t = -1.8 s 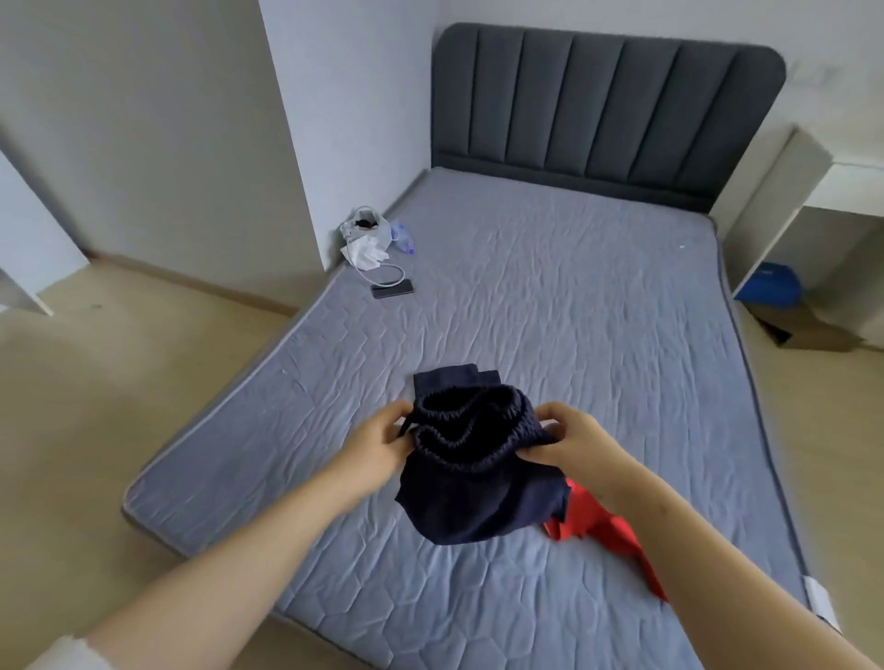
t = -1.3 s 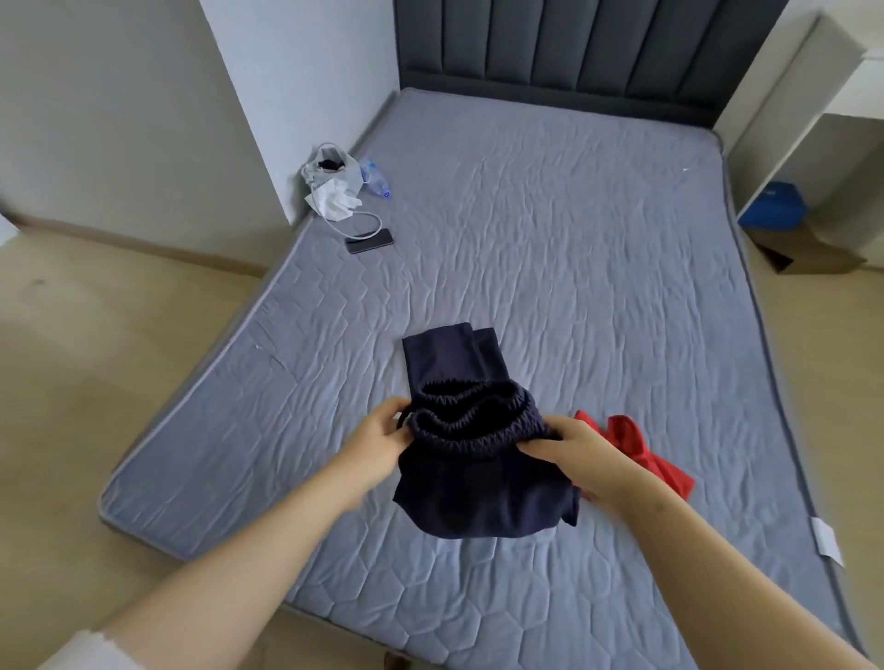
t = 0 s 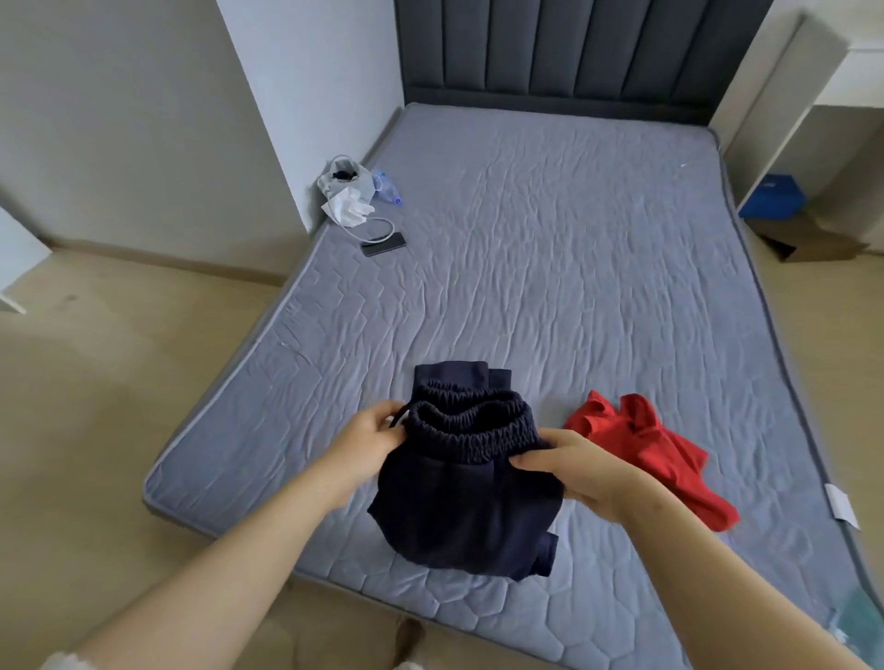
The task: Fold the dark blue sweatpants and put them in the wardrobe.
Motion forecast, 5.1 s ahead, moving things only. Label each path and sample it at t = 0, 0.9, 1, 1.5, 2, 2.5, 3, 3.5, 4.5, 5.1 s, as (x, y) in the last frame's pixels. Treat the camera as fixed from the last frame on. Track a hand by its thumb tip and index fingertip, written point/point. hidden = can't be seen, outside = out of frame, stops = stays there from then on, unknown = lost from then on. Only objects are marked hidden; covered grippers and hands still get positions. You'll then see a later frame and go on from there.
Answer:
dark blue sweatpants with white stripes: (466, 495) (462, 456) (462, 456) (467, 453) (469, 458) (468, 450) (472, 443) (472, 424) (459, 461) (349, 413)
left hand: (413, 416)/(424, 414) (437, 405)/(411, 398) (437, 406)/(412, 397) (435, 409)/(421, 393) (430, 575)/(432, 532) (414, 535)/(435, 531) (433, 461)/(433, 465) (439, 413)/(436, 382) (433, 451)/(423, 445) (291, 412)/(290, 396)
right hand: (507, 463)/(495, 452) (477, 403)/(498, 393) (474, 400)/(496, 396) (499, 417)/(515, 400) (470, 562)/(470, 520) (499, 549)/(474, 538) (513, 469)/(511, 467) (508, 425)/(520, 403) (483, 448)/(491, 443) (387, 382)/(389, 368)

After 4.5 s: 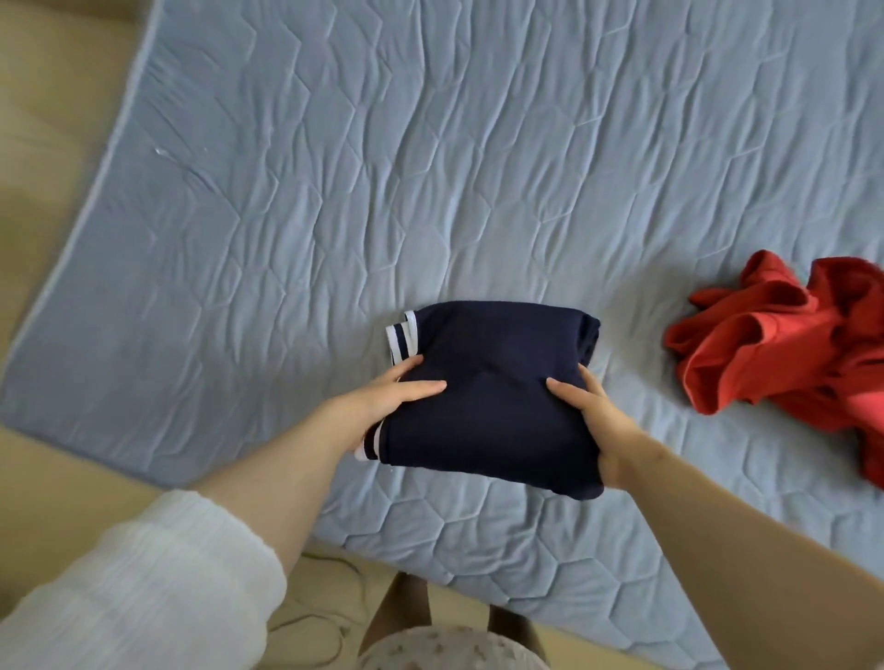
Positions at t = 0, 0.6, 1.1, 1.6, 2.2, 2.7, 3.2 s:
dark blue sweatpants with white stripes: (490, 394) (8, 603) hidden hidden hidden hidden hidden
left hand: (443, 382)/(426, 354) outside unknown
right hand: (539, 379)/(551, 358) (129, 507)/(218, 329) unknown

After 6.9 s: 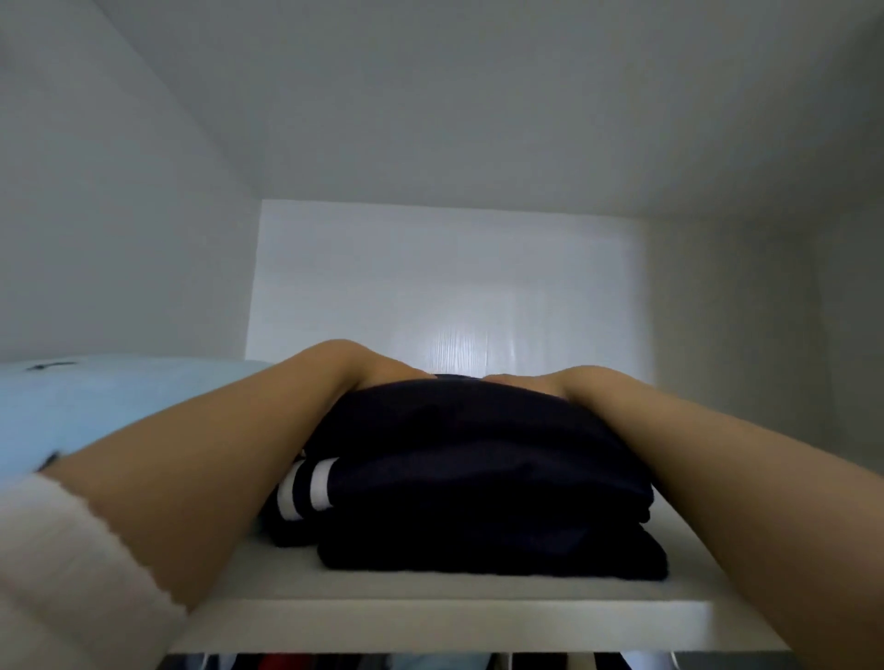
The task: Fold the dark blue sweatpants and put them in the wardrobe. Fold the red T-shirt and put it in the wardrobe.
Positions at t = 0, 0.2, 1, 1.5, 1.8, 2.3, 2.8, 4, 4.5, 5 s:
dark blue sweatpants with white stripes: hidden (468, 412) (467, 420) (376, 450) hidden hidden hidden hidden hidden hidden

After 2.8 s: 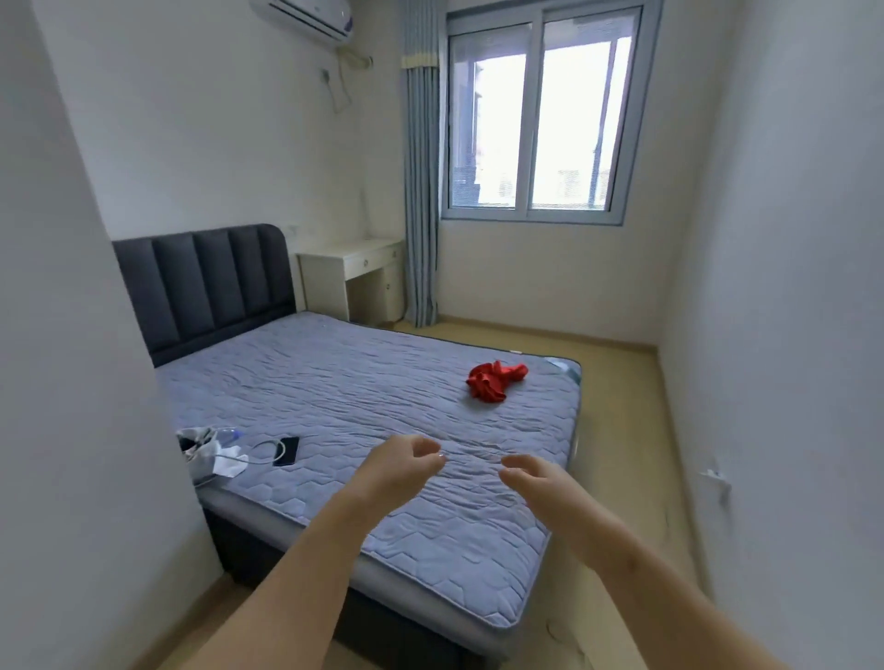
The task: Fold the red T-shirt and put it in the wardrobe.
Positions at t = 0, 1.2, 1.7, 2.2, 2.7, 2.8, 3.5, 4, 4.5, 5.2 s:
red polo T-shirt: (492, 380) (492, 380) (492, 380) (492, 380) (492, 380) (492, 380) (496, 377) (523, 396) (518, 387) (495, 322)
left hand: (444, 453)/(441, 445) (615, 361)/(616, 364) (593, 333)/(594, 335) (542, 315)/(544, 315) (515, 341)/(516, 339) (513, 347)/(514, 344) (507, 367)/(506, 368) (549, 402)/(548, 404) (535, 398)/(535, 394) (473, 291)/(477, 286)
right hand: (497, 467)/(494, 457) (640, 369)/(638, 375) (612, 337)/(610, 344) (562, 320)/(559, 326) (530, 336)/(529, 341) (527, 342)/(526, 347) (514, 371)/(512, 374) (554, 393)/(552, 399) (541, 396)/(538, 399) (492, 291)/(490, 294)

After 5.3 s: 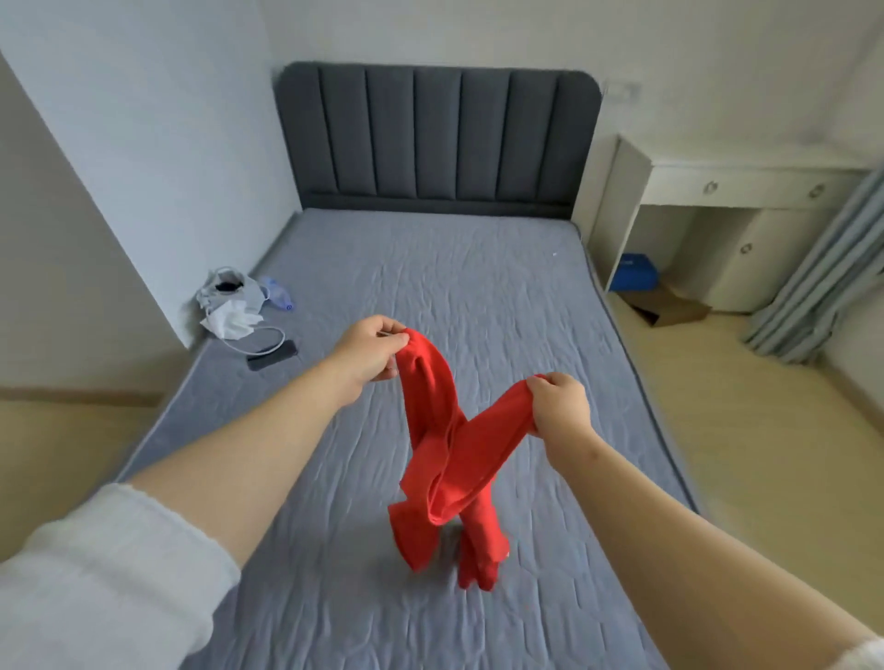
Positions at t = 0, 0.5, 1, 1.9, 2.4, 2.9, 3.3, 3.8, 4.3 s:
red polo T-shirt: (453, 463) (418, 405) (428, 421) (470, 471) (480, 508) (447, 477) (404, 521) (390, 515) (402, 343)
left hand: (403, 334)/(405, 331) (286, 228)/(291, 221) (248, 274)/(250, 263) (461, 326)/(463, 331) (459, 363)/(453, 342) (378, 277)/(382, 291) (367, 415)/(328, 413) (290, 442)/(275, 419) (279, 228)/(286, 231)
right hand: (530, 385)/(520, 385) (561, 313)/(550, 312) (595, 318)/(582, 316) (470, 348)/(479, 334) (480, 340)/(486, 357) (534, 386)/(535, 406) (471, 428)/(507, 432) (523, 436)/(505, 433) (544, 267)/(524, 254)

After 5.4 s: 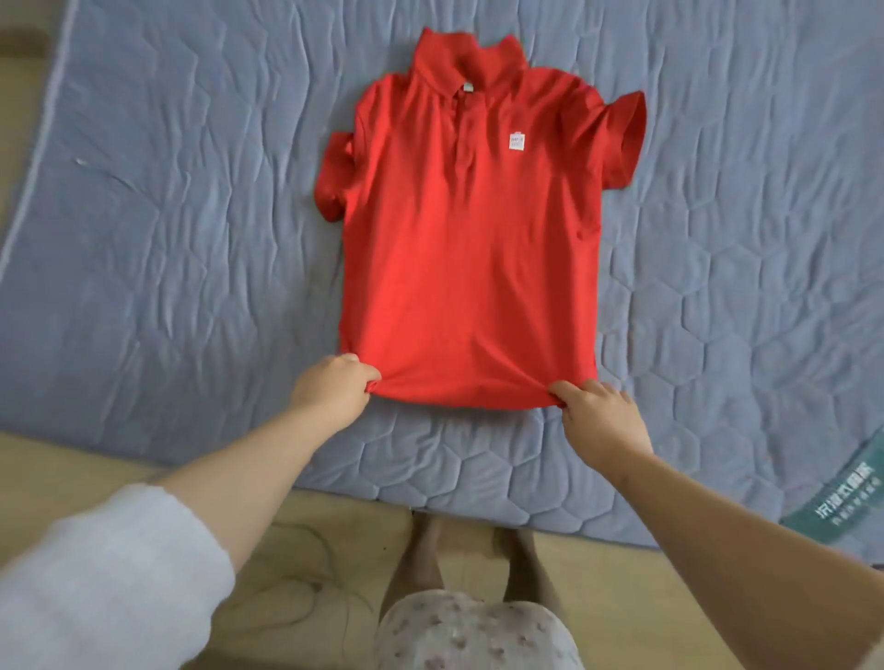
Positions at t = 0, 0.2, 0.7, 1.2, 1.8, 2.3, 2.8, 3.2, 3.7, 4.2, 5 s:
red polo T-shirt: (472, 235) (472, 262) (476, 283) (462, 272) (464, 269) (469, 263) (466, 251) (472, 270) (480, 280) (489, 274) (495, 289)
left hand: (359, 384)/(376, 380) (363, 417)/(379, 413) (368, 444)/(379, 429) (334, 296)/(345, 298) (343, 200)/(342, 197) (317, 185)/(323, 191) (316, 159)/(305, 165) (428, 197)/(395, 175) (505, 261)/(486, 198) (512, 203)/(494, 179) (580, 196)/(596, 185)
right hand: (566, 399)/(549, 379) (552, 433)/(531, 420) (548, 443)/(546, 448) (470, 310)/(465, 307) (443, 244)/(447, 225) (436, 259)/(444, 239) (440, 258)/(446, 234) (483, 237)/(490, 217) (595, 179)/(612, 197) (642, 181)/(650, 160) (576, 287)/(591, 284)

